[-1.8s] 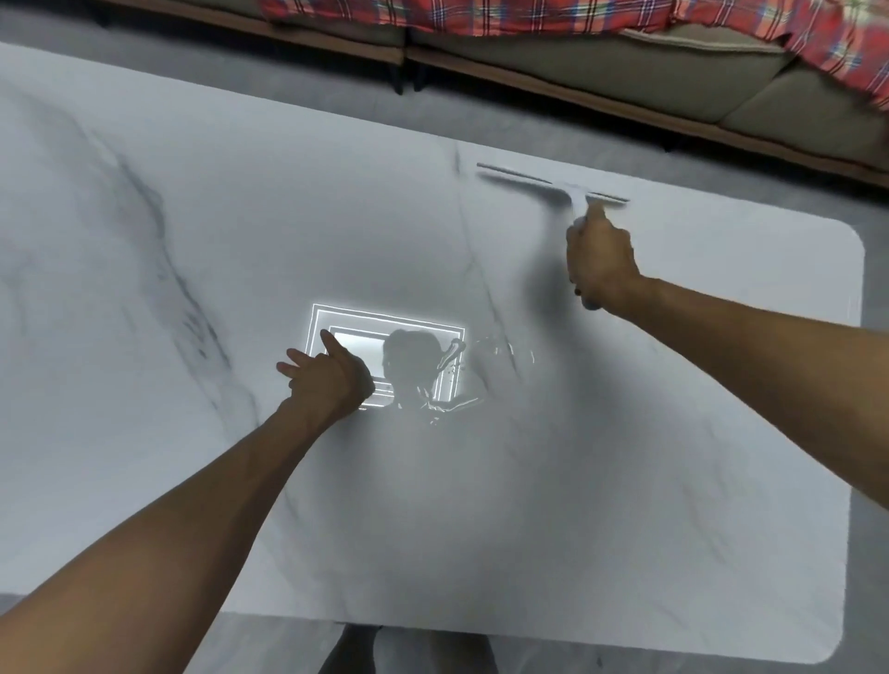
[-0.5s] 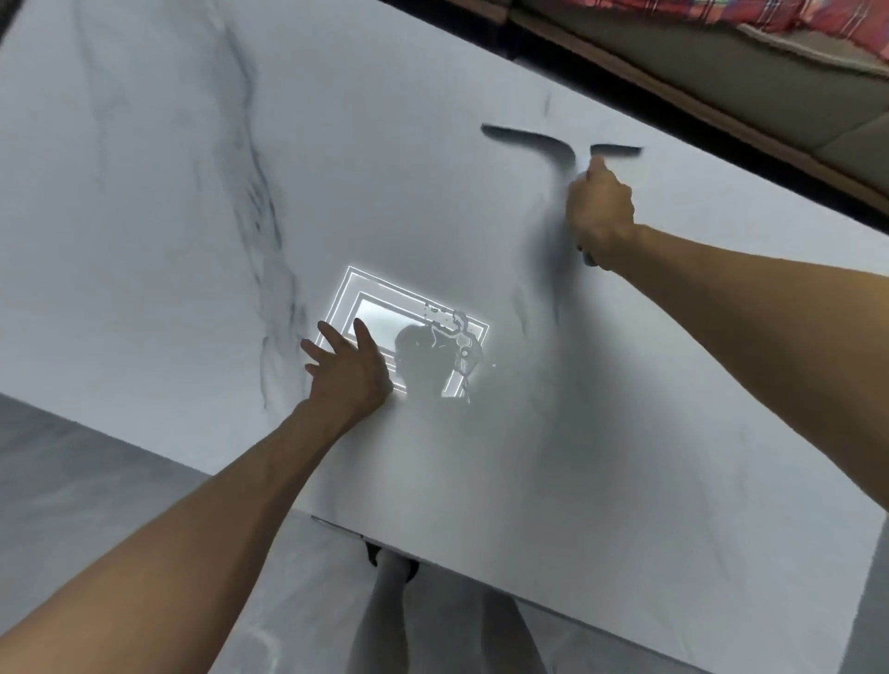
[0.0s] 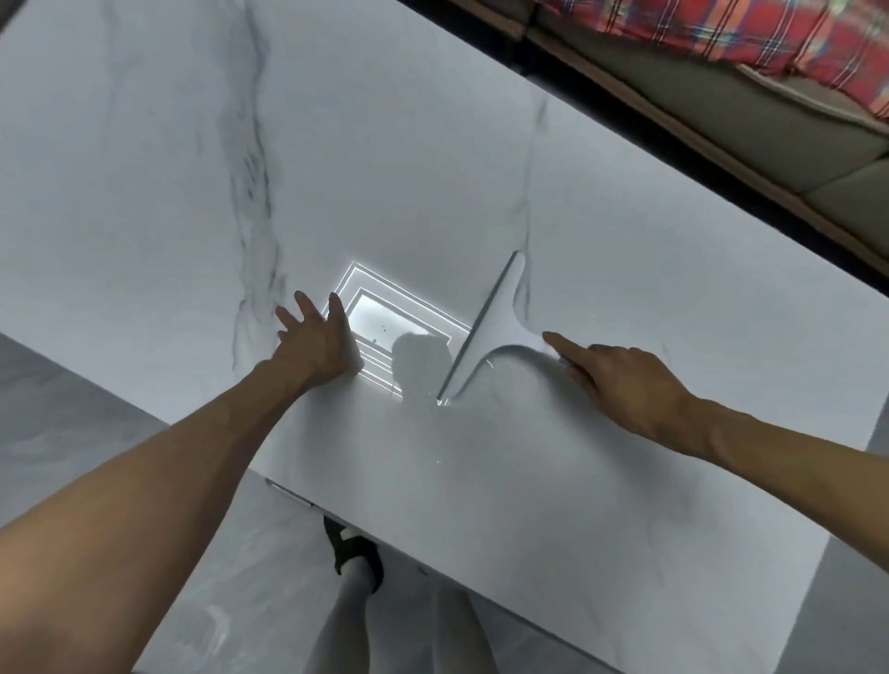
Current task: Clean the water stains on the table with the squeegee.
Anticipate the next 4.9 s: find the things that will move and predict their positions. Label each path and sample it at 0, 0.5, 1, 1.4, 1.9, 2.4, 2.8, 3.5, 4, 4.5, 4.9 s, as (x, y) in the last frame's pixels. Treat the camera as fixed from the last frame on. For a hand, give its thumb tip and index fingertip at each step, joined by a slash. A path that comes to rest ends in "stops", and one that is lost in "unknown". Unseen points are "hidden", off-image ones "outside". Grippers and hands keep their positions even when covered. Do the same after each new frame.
white squeegee: (506, 332) (603, 159) (429, 291) (527, 367) (343, 308) (328, 415) (66, 368) (417, 459) (340, 505) (554, 520) (421, 528)
left hand: (333, 327)/(308, 289) (299, 381)/(282, 335) (306, 379)/(285, 337) (279, 387)/(283, 359) (218, 425)/(220, 394) (189, 419)/(199, 447) (44, 429)/(57, 423) (235, 443)/(252, 431) (286, 457)/(292, 446) (381, 491)/(381, 473) (328, 450)/(327, 459)
right hand: (579, 369)/(549, 332) (602, 181)/(592, 192) (479, 341)/(468, 304) (593, 413)/(574, 373) (395, 368)/(381, 326) (399, 442)/(384, 400) (153, 387)/(121, 356) (499, 504)/(474, 463) (401, 515)/(386, 486) (635, 546)/(610, 516) (479, 527)/(457, 501)

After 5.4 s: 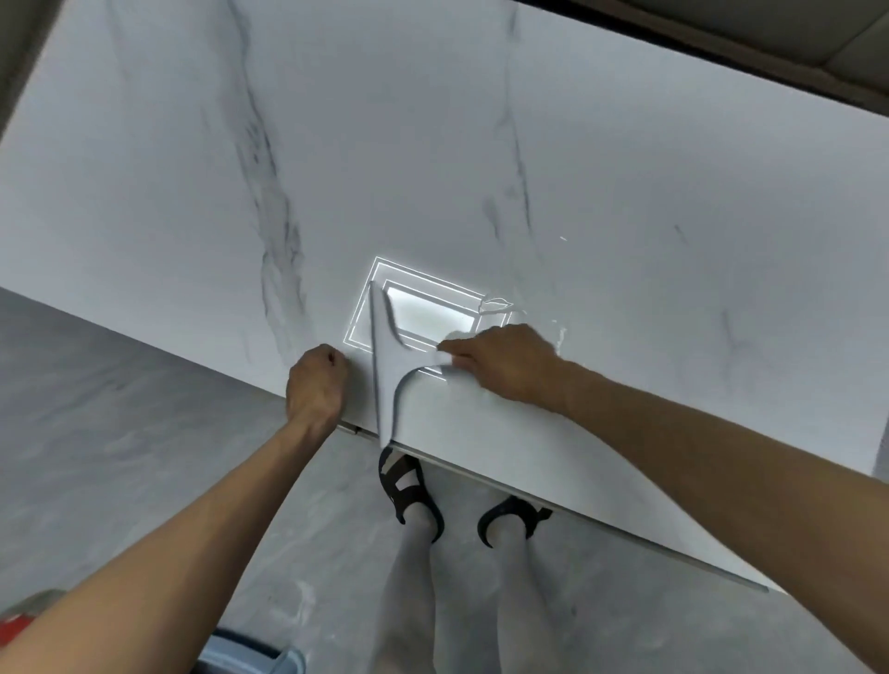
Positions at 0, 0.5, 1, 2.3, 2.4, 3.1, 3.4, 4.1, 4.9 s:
white squeegee: (399, 360) (618, 333) (485, 438) (713, 401) (698, 414) (554, 413) (689, 346) (425, 423) (715, 221)
left hand: (331, 355)/(340, 368) (432, 371)/(448, 364) (421, 386)/(414, 356) (515, 393)/(490, 367) (502, 383)/(482, 364) (455, 417)/(440, 382) (507, 377)/(498, 374) (340, 380)/(336, 357) (561, 304)/(506, 235)
right hand: (452, 357)/(436, 349) (696, 340)/(673, 337) (545, 438)/(522, 423) (781, 389)/(753, 381) (772, 396)/(743, 384) (617, 392)/(596, 386) (770, 341)/(751, 342) (470, 392)/(457, 385) (800, 199)/(773, 205)

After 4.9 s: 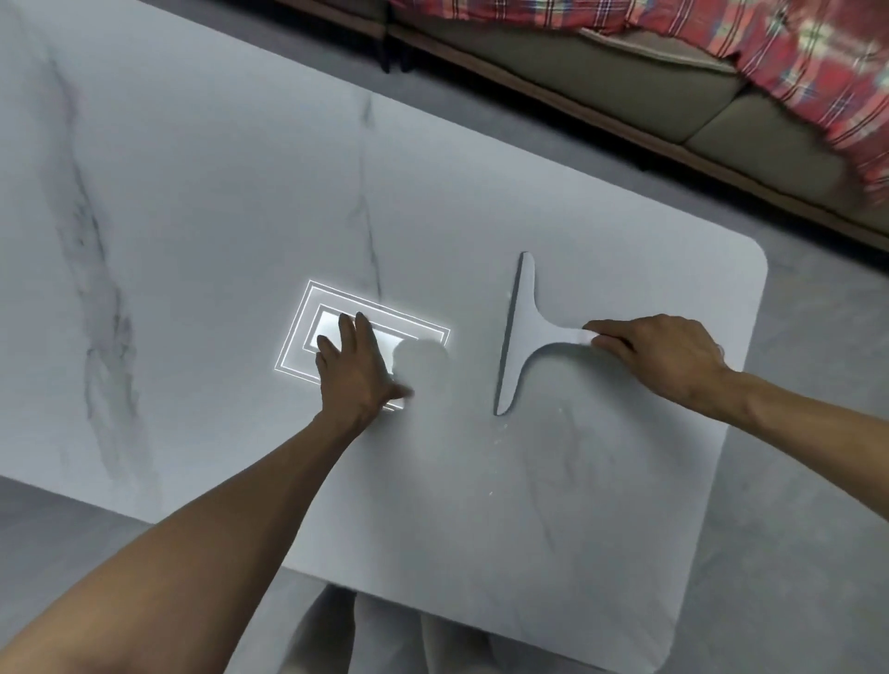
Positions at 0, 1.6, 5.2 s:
white squeegee: (536, 333) (605, 334) hidden
left hand: (411, 399)/(357, 327) (418, 370)/(365, 313) (442, 355)/(440, 333)
right hand: (599, 324)/(585, 320) (641, 390)/(644, 344) unknown

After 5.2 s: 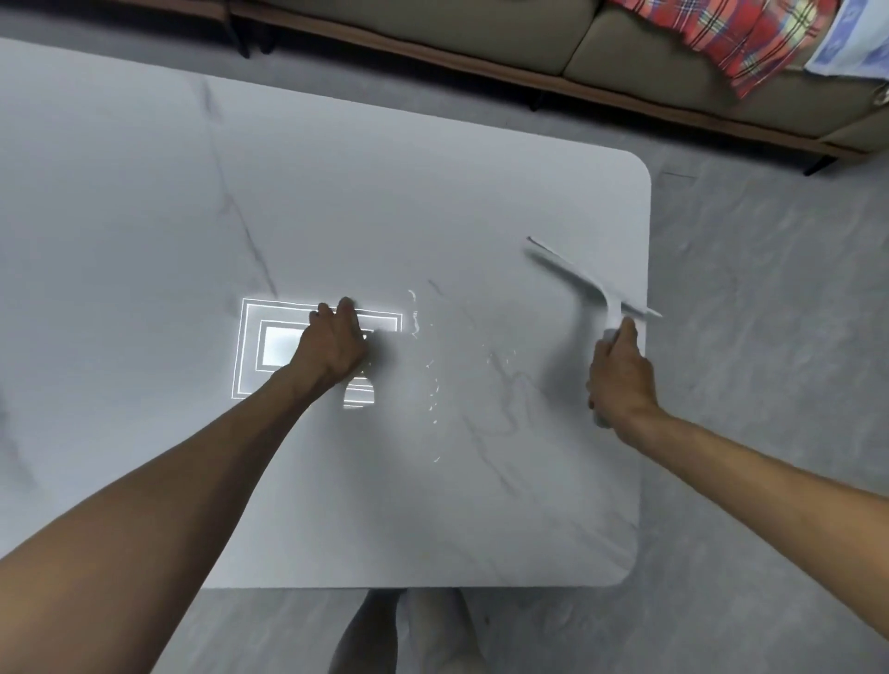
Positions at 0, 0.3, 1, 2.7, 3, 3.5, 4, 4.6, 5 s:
white squeegee: hidden (511, 201) (546, 394) (559, 315) (449, 321) (502, 450) (297, 506) (524, 472) (438, 572)
left hand: (348, 336)/(343, 314) (320, 403)/(308, 375) (365, 433)/(335, 388) (361, 445)/(338, 395) (311, 481)/(303, 445) (306, 506)/(305, 456) (249, 520)/(249, 487) (353, 511)/(347, 464) (356, 545)/(350, 494)

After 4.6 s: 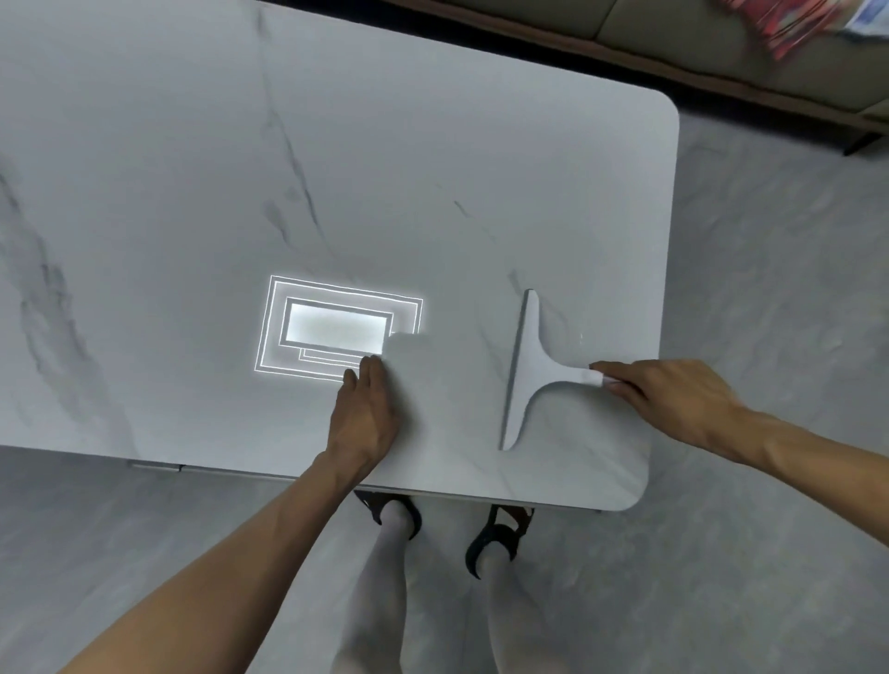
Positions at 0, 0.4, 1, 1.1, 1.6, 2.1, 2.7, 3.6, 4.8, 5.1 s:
white squeegee: (540, 371) (452, 463) (544, 451) (516, 480) (616, 401) (627, 451) (559, 455) (648, 338) (676, 378) (714, 359)
left hand: (374, 400)/(371, 360) (376, 433)/(371, 389) (424, 437)/(416, 412) (420, 438)/(412, 416) (452, 438)/(438, 412) (479, 442)/(463, 409) (439, 437)/(424, 412) (509, 419)/(490, 387) (576, 415)/(548, 386) (593, 440)/(579, 417)
right hand: (604, 379)/(584, 362) (519, 447)/(497, 436) (600, 428)/(577, 423) (567, 443)/(553, 442) (668, 363)/(649, 364) (657, 401)/(636, 402) (599, 408)/(579, 409) (714, 344)/(695, 334) (746, 357)/(733, 359) (782, 334)/(761, 334)

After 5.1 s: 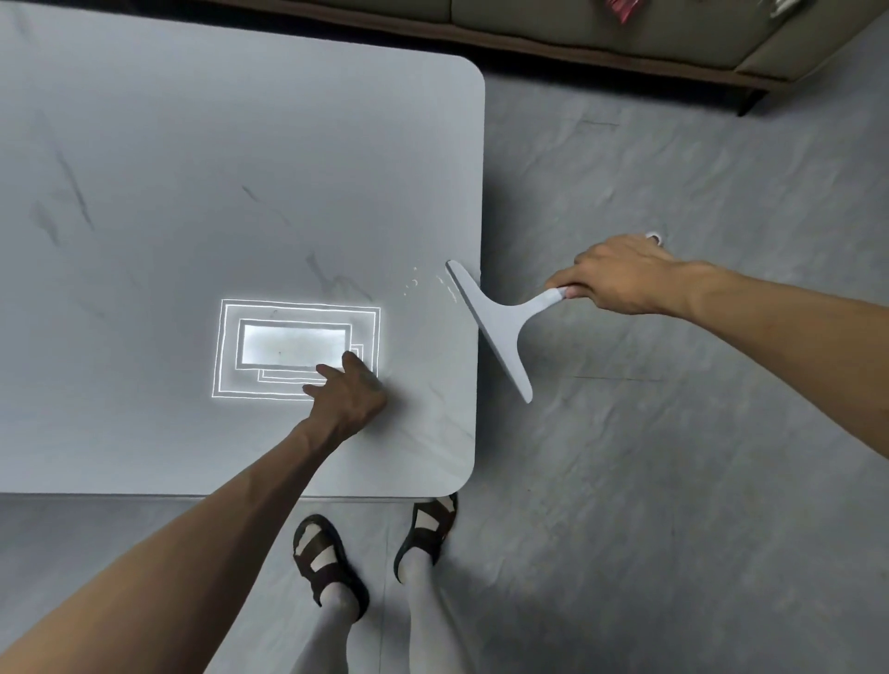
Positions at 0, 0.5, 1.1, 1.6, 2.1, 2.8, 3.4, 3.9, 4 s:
white squeegee: (506, 321) (365, 374) (333, 325) (522, 291) (449, 188) (449, 355) (342, 389) (488, 325) (423, 352)
left hand: (384, 421)/(373, 397) (244, 385)/(230, 380) (249, 391)/(257, 367) (302, 428)/(306, 400) (319, 389)/(324, 353) (312, 374)/(300, 366) (283, 416)/(284, 398) (334, 429)/(324, 408) (325, 419)/(322, 408)
right hand: (560, 286)/(550, 289) (406, 327)/(405, 333) (408, 300)/(393, 300) (587, 286)/(582, 285) (482, 233)/(475, 207) (511, 358)/(490, 337) (398, 368)/(386, 368) (530, 302)/(518, 305) (475, 318)/(464, 319)

